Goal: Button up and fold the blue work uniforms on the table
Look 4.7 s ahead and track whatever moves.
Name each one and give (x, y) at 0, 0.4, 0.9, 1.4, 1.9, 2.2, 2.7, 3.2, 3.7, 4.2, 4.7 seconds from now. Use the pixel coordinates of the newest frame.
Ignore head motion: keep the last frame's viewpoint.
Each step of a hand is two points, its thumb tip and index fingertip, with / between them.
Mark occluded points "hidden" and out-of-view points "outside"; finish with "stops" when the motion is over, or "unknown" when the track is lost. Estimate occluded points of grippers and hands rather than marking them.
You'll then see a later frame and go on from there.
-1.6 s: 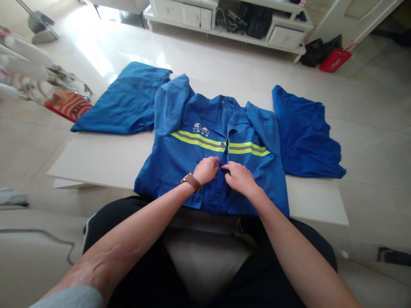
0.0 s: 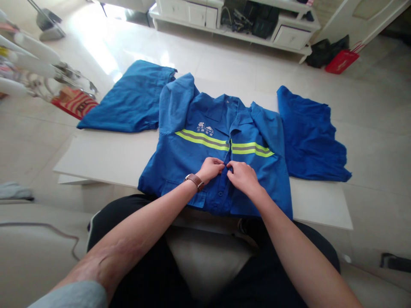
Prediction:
blue work jacket with reflective stripes: (221, 154) (221, 154) (221, 154) (221, 154) (222, 154) (220, 154) (221, 153) (221, 154) (221, 154) (220, 154) (219, 164)
left hand: (224, 168)/(225, 166) (225, 166)/(225, 165) (225, 168)/(224, 164) (225, 168)/(224, 162) (224, 166)/(221, 161) (224, 164)/(221, 162) (224, 164)/(220, 162) (224, 166)/(220, 160) (227, 168)/(225, 159) (222, 171)/(222, 164) (221, 188)/(222, 185)

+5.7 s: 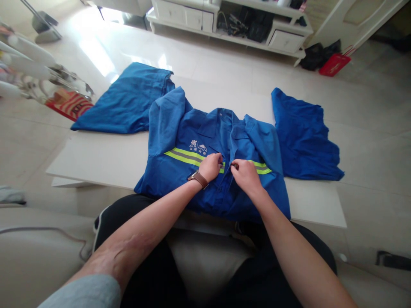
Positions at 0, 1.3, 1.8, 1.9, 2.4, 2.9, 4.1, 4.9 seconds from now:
left hand: (219, 165)/(222, 164) (222, 161)/(225, 162) (223, 162)/(224, 162) (222, 162)/(224, 161) (223, 163)/(224, 162) (228, 160)/(223, 160) (222, 164)/(224, 161) (223, 161)/(226, 160)

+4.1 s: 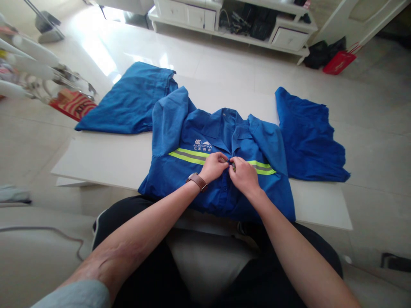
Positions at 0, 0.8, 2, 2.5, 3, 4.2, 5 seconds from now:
right hand: (231, 166)/(228, 162) (233, 161)/(231, 161) (233, 162)/(230, 163) (233, 162)/(230, 163) (231, 161)/(229, 162) (236, 159)/(234, 155) (235, 160)/(233, 160)

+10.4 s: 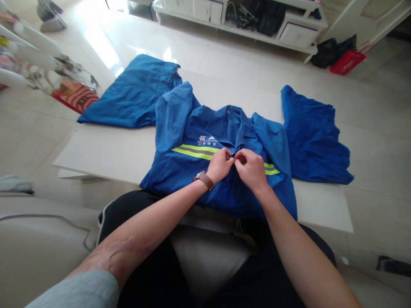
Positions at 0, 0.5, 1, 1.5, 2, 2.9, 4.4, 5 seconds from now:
blue work jacket with reflective stripes: (225, 166) (224, 165) (225, 168) (215, 166) (206, 156) (209, 156) (214, 157) (195, 162)
left hand: (231, 159)/(231, 158) (232, 157)/(233, 156) (234, 158)/(233, 162) (220, 161)/(222, 161) (224, 161)/(227, 162) (231, 166)/(233, 166) (231, 164)/(233, 166) unknown
right hand: (238, 160)/(235, 161) (239, 159)/(235, 161) (238, 152)/(235, 149) (221, 158)/(223, 146) (215, 140)/(218, 134) (264, 161)/(262, 162) (295, 89)/(292, 84) (280, 172)/(279, 167)

